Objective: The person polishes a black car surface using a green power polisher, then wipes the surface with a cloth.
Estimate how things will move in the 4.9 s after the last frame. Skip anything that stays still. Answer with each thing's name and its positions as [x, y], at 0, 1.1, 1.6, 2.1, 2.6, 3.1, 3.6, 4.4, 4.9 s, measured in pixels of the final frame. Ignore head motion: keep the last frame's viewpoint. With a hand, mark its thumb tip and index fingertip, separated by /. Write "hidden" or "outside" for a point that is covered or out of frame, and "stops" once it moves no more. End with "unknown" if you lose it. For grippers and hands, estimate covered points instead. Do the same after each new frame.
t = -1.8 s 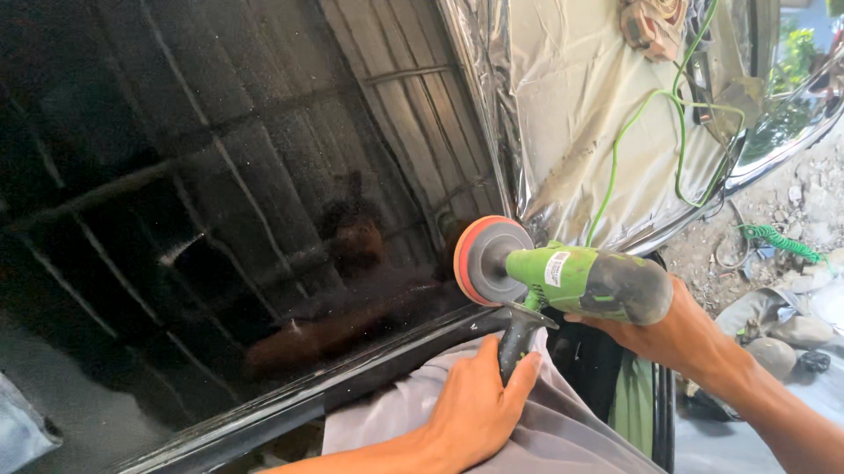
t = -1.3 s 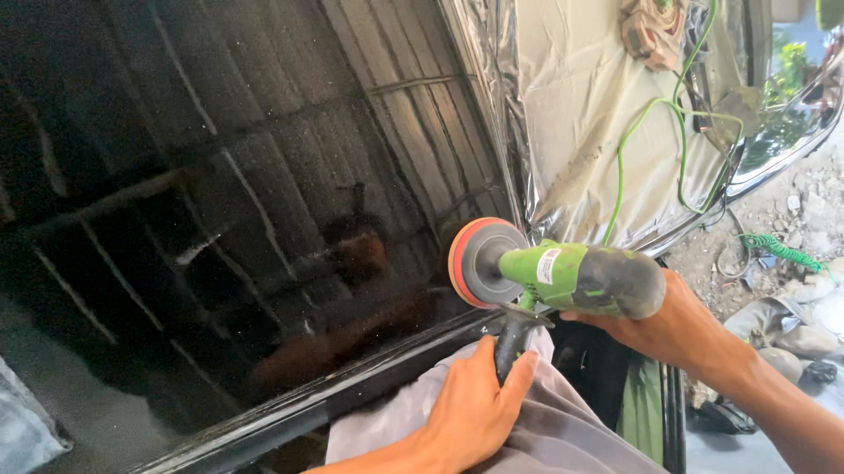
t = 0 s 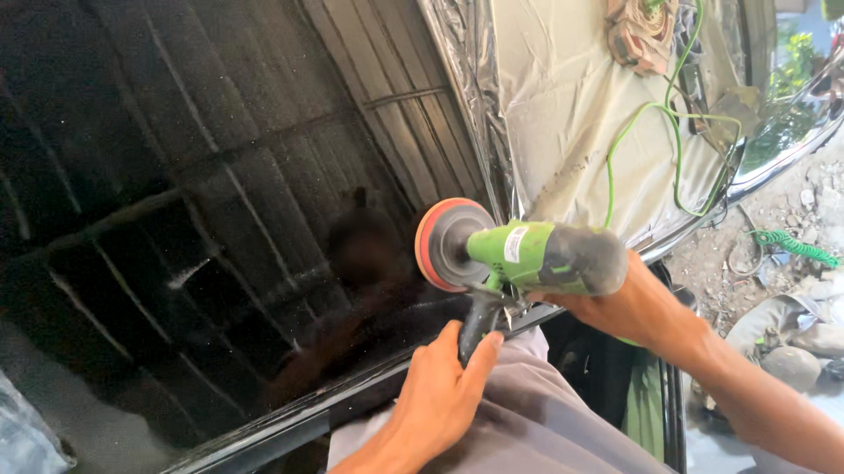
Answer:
green power polisher: [521, 253] [501, 194] [475, 181] [669, 298] [697, 254] [673, 246] [694, 245] [671, 241] [624, 250]
left hand: [494, 337]/[475, 355] [468, 280]/[442, 302] [443, 277]/[423, 311] [593, 340]/[560, 297] [503, 224]/[466, 169] [503, 230]/[466, 177] [504, 231]/[474, 189] [499, 224]/[470, 186] [511, 242]/[486, 196]
right hand: [535, 295]/[532, 260] [518, 243]/[518, 207] [510, 236]/[507, 214] [634, 337]/[647, 290] [647, 281]/[671, 270] [632, 276]/[650, 265] [646, 272]/[669, 261] [625, 271]/[640, 260] [588, 288]/[592, 276]

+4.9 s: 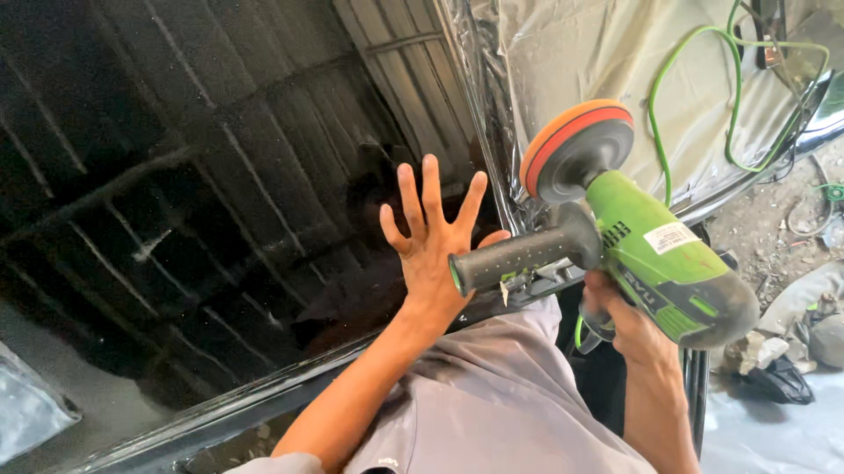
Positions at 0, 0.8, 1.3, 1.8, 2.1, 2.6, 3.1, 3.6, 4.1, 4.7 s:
green power polisher: [640, 234] [648, 227] [650, 218] [672, 221] [679, 224] [662, 232] [654, 226] [502, 229] [529, 192] [620, 212]
left hand: [503, 219]/[475, 166] [509, 206]/[479, 157] [482, 192]/[450, 143] [481, 227]/[484, 141] [500, 247]/[486, 156] [423, 87]/[356, 7] [207, 230]/[115, 219] [212, 334]/[140, 315] [491, 293]/[445, 224] [349, 175]/[226, 140]
right hand: [590, 275]/[598, 261] [595, 268]/[605, 257] [597, 262]/[608, 256] [614, 263]/[627, 252] [618, 263]/[632, 253] [608, 274]/[619, 267] [585, 270]/[602, 246] [485, 291]/[492, 279] [497, 271]/[503, 237] [555, 274]/[574, 238]

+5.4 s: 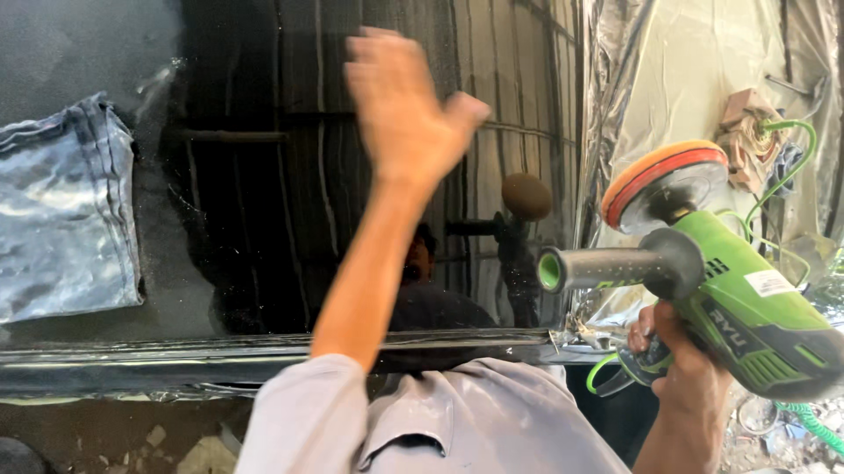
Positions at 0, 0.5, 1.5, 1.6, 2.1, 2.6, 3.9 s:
green power polisher: [723, 270] [734, 258] [670, 255] [659, 255] [671, 257] [704, 282] [792, 314]
left hand: [466, 112]/[390, 53] [410, 217]/[365, 173] [365, 239]/[277, 208] [431, 249]/[349, 204] [462, 267]/[436, 208] [590, 231]/[578, 154] [477, 224]/[402, 155]
right hand: [658, 306]/[671, 287] [664, 297]/[680, 274] [619, 302]/[625, 278] [610, 305]/[617, 281] [620, 304]/[630, 280] [654, 319]/[663, 300] [721, 347]/[724, 324]

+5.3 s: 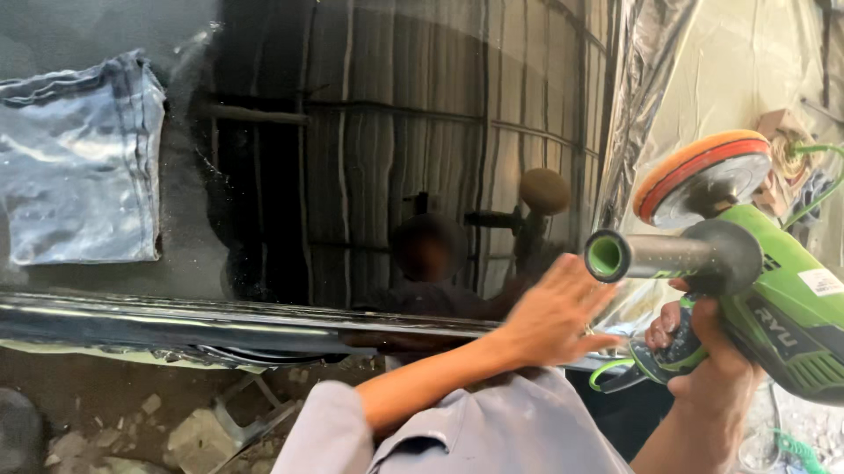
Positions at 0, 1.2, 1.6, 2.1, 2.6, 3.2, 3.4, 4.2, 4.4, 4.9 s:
green power polisher: [768, 263] [826, 293] [817, 313] [768, 263] [732, 263] [818, 308] outside outside outside [763, 363]
left hand: [608, 338]/[608, 273] [441, 27]/outside [673, 240]/[682, 161] [458, 300]/[425, 232] [409, 268]/[323, 237] [546, 340]/[575, 302] [422, 247]/[350, 203] [599, 400]/[647, 397] [598, 411]/[635, 402] [662, 239]/[692, 215]
right hand: [704, 303]/[708, 287] [761, 321]/[757, 297] [755, 336]/[751, 312] [717, 301]/[707, 287] [683, 309]/[676, 280] [758, 343]/[740, 322] [790, 373]/[779, 346] [814, 393]/[788, 371] [801, 384]/[775, 358] [709, 402]/[703, 374]

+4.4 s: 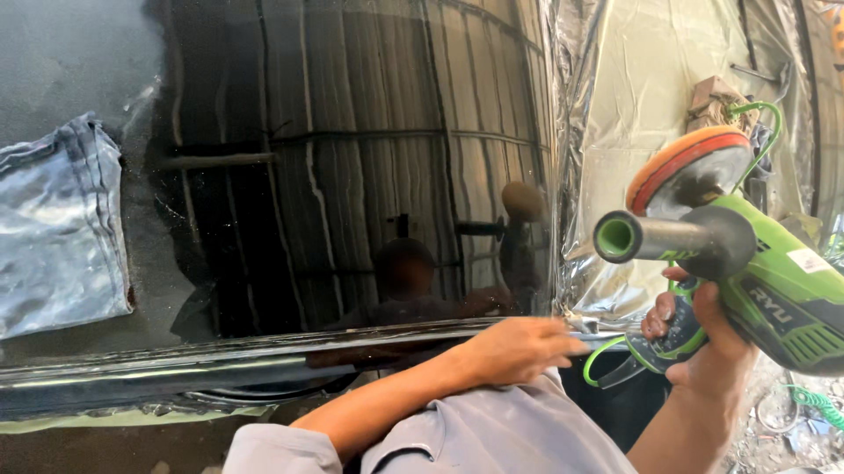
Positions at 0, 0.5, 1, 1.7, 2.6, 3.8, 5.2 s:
green power polisher: [752, 250] [686, 282] [670, 273] [567, 233] [662, 211] [747, 227] [708, 232]
blue-gray cloth: [55, 230] [55, 230] [55, 230] [55, 230] [198, 195] [507, 300] [524, 243]
left hand: [557, 362]/[586, 345] [563, 183]/[592, 160] [590, 223]/[595, 194] [440, 196]/[443, 151] [214, 193]/[134, 157] [457, 280]/[476, 269] [526, 294]/[508, 228]
right hand: [711, 289]/[692, 274] [647, 328]/[641, 306] [627, 310]/[625, 310] [552, 282]/[552, 296] [635, 252]/[622, 253] [757, 302]/[730, 280] [704, 268]/[670, 272]

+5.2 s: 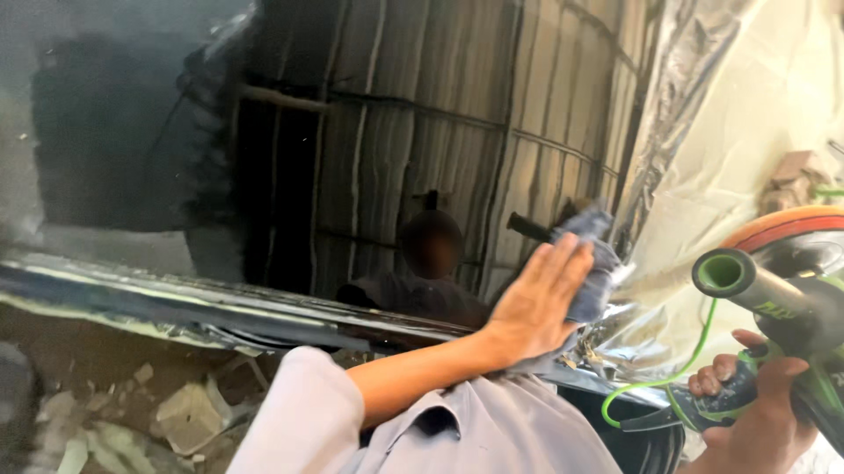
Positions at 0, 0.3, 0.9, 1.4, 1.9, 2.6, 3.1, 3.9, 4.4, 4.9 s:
green power polisher: [811, 316] [811, 300] [778, 259] [808, 301] outside outside outside [815, 317] [830, 364] [816, 344]
blue-gray cloth: [583, 270] [582, 304] [217, 264] [491, 158] [549, 293] [455, 16] [664, 182] [290, 233] outside [693, 120]
left hand: [581, 324]/[583, 252] [561, 341]/[584, 291] [247, 259]/[196, 220] [518, 201]/[482, 109] [533, 332]/[544, 272] [475, 34]/outside [651, 217]/[670, 149] [312, 240]/[274, 190] outside [667, 155]/[686, 74]
right hand: [798, 353]/[749, 345] [808, 347]/[755, 344] [767, 304]/[717, 304] [805, 347]/[737, 337] [839, 339]/[764, 333] outside/[771, 373] [842, 398]/[768, 380] [811, 355]/[747, 347] [819, 404]/[754, 385] [798, 387]/[741, 366]

